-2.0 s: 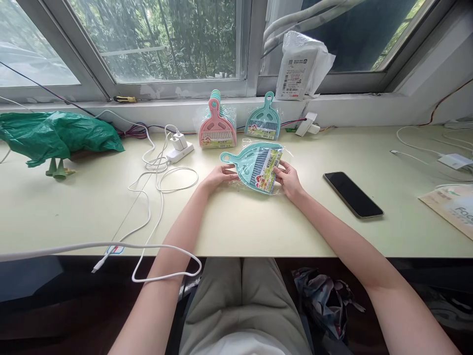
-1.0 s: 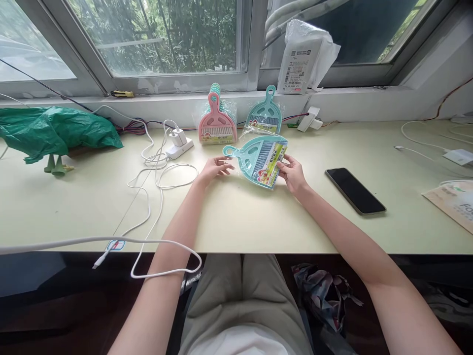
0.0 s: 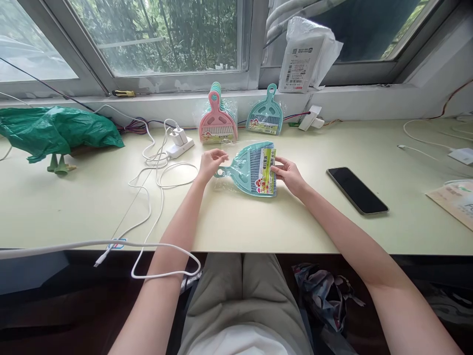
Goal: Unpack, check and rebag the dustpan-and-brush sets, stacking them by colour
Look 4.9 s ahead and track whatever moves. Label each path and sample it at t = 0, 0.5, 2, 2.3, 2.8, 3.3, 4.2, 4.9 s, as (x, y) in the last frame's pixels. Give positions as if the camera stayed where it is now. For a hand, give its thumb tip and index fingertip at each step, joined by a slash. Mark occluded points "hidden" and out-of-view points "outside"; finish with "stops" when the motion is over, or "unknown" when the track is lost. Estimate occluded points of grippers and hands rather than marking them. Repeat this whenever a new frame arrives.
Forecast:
teal dustpan: (250, 170) (259, 161) (254, 167) (255, 168) (258, 175) (258, 188) (261, 191) (260, 192)
teal hand brush with blue bristles: (249, 169) (259, 160) (253, 169) (254, 170) (257, 177) (259, 186) (267, 184) (262, 188)
clear plastic bag: (232, 170) (194, 152) (193, 167) stops
colourful paper label card: (266, 172) (274, 165) (305, 157) (299, 156) (296, 153) stops
left hand: (230, 156)/(228, 158) (178, 156)/(170, 148) (239, 157)/(243, 166) (241, 158)/(244, 167) (247, 163)/(246, 175) (254, 169)/(255, 178) (256, 170)/(248, 181) (254, 172)/(252, 181)
right hand: (270, 167)/(268, 159) (277, 161)/(279, 155) (313, 158)/(309, 156) (309, 158)/(309, 155) (274, 165)/(268, 166) (264, 172)/(266, 179) (268, 167)/(272, 179) (261, 173)/(267, 184)

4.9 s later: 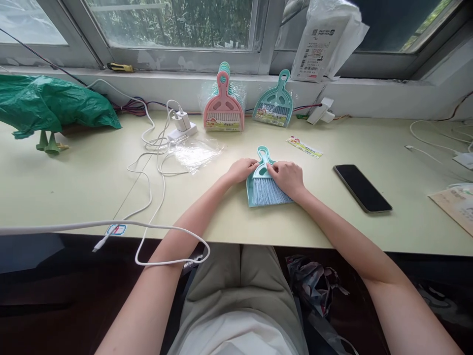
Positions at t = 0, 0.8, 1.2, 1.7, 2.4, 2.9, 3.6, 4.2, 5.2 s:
teal dustpan: (265, 184) (267, 184) (260, 176) (250, 175) (249, 174) (250, 173) (271, 172) (279, 175) (283, 177)
teal hand brush with blue bristles: (267, 180) (272, 176) (350, 151) (294, 176) (294, 176) (298, 177) (293, 171) (280, 176) (283, 177)
left hand: (260, 164)/(257, 173) (262, 163)/(255, 173) (249, 159)/(247, 166) (241, 158)/(241, 160) (242, 157)/(240, 158) (237, 159)/(235, 162) (257, 164)/(248, 177) (251, 170)/(259, 157) (255, 169)/(261, 168)
right hand: (267, 165)/(272, 177) (275, 163)/(276, 175) (359, 140)/(329, 131) (296, 159)/(296, 167) (297, 159)/(296, 165) (291, 168)/(295, 168) (288, 162)/(290, 161) (273, 171)/(274, 170) (272, 172)/(273, 171)

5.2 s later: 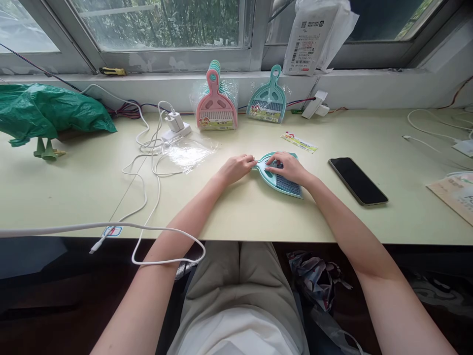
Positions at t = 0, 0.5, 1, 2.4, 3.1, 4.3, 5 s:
teal dustpan: (277, 173) (279, 172) (280, 171) (280, 172) (280, 171) (278, 174) (270, 162)
teal hand brush with blue bristles: (277, 173) (279, 172) (280, 171) (280, 172) (280, 171) (278, 175) (270, 162)
left hand: (249, 166)/(255, 165) (249, 166)/(255, 164) (249, 168)/(257, 166) (247, 169)/(256, 168) (249, 168)/(255, 168) (251, 162)/(255, 160) (264, 167)/(260, 158)
right hand: (266, 168)/(267, 167) (266, 168)/(268, 168) (265, 168)/(268, 168) (266, 169)/(268, 169) (267, 169)/(269, 168) (267, 169)/(269, 166) (280, 148)/(279, 151)

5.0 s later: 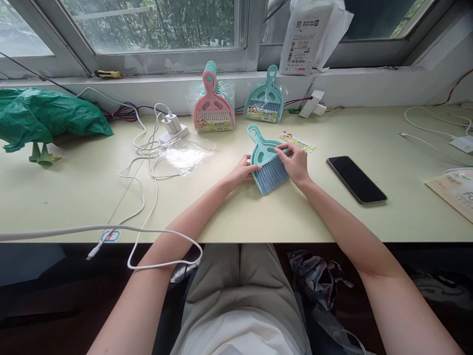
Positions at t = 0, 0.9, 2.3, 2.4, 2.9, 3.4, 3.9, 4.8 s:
teal dustpan: (268, 163) (241, 146) (252, 154) (252, 153) (258, 147) (263, 149) (262, 150) (254, 161)
teal hand brush with blue bristles: (268, 163) (241, 145) (252, 151) (252, 150) (256, 144) (262, 145) (260, 147) (253, 158)
clear plastic bag: (188, 158) (188, 158) (188, 158) (188, 158) (188, 158) (185, 157) (222, 145) (204, 146)
colourful paper label card: (297, 141) (287, 154) (258, 165) (258, 162) (266, 159) (271, 157) (270, 158) (265, 164)
left hand: (262, 167)/(257, 159) (230, 145)/(231, 145) (246, 164)/(244, 149) (245, 162)/(243, 148) (254, 160)/(247, 144) (210, 152)/(209, 149) (236, 159)/(242, 165) (217, 157)/(219, 160)
right hand: (277, 148)/(277, 151) (294, 159)/(295, 148) (266, 162)/(270, 159) (268, 160)/(273, 151) (265, 156)/(263, 154) (271, 155)/(270, 153) (270, 156)/(269, 154) (263, 162)/(261, 159)

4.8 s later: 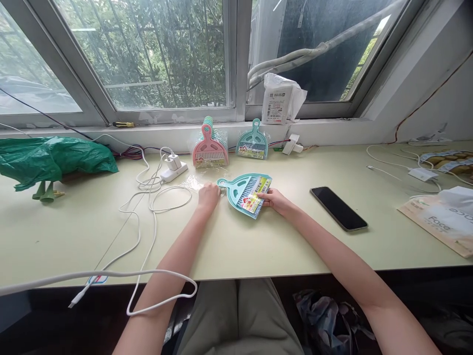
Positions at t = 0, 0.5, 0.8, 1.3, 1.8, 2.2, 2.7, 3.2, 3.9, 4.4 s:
teal dustpan: (248, 193) (246, 195) (246, 193) (254, 179) (253, 183) (248, 191) (248, 192) (249, 183) (252, 179) (254, 179)
teal hand brush with blue bristles: (246, 191) (245, 193) (245, 190) (253, 176) (251, 180) (247, 188) (247, 189) (248, 180) (251, 177) (252, 177)
clear plastic bag: (202, 182) (210, 174) (216, 170) (215, 169) (217, 164) (218, 178) (224, 177) (230, 163) (235, 167) (238, 168)
colourful paper label card: (257, 196) (256, 198) (255, 197) (262, 187) (261, 190) (256, 196) (256, 196) (258, 189) (261, 187) (262, 187)
left hand: (214, 190)/(216, 193) (209, 185)/(212, 181) (222, 186)/(229, 179) (213, 175)/(192, 172) (220, 176)/(216, 167) (236, 185)/(236, 173) (239, 185)/(238, 175) (224, 175)/(200, 164) (241, 182)/(244, 178) (245, 187)/(246, 180)
right hand: (255, 195)/(254, 192) (254, 196)/(253, 193) (255, 195)/(253, 191) (261, 186)/(262, 184) (260, 187)/(260, 185) (254, 193)/(253, 191) (253, 195)/(252, 191) (258, 189)/(257, 186) stops

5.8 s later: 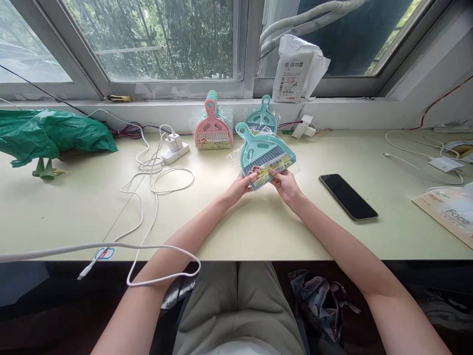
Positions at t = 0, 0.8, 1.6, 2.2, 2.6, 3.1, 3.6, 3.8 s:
teal dustpan: (264, 158) (251, 156) (251, 164) (253, 162) (254, 165) (261, 157) (258, 156) (257, 157)
teal hand brush with blue bristles: (262, 155) (251, 153) (250, 161) (252, 160) (254, 162) (261, 154) (258, 154) (257, 155)
clear plastic bag: (261, 160) (249, 163) (250, 168) (251, 167) (254, 170) (261, 160) (258, 159) (257, 160)
colourful paper label card: (269, 171) (255, 167) (253, 174) (256, 173) (256, 177) (261, 169) (258, 169) (256, 172)
left hand: (258, 174)/(257, 166) (244, 172)/(242, 164) (241, 176)/(244, 171) (247, 179)/(248, 169) (247, 181)/(244, 166) (250, 173)/(251, 171) (242, 171)/(231, 154) (239, 173)/(237, 167)
right hand: (268, 168)/(271, 165) (278, 164)/(270, 167) (271, 168)/(268, 169) (273, 168)/(271, 168) (272, 172)/(271, 164) (276, 169)/(280, 165) (273, 170)/(280, 166) (271, 171)/(278, 167)

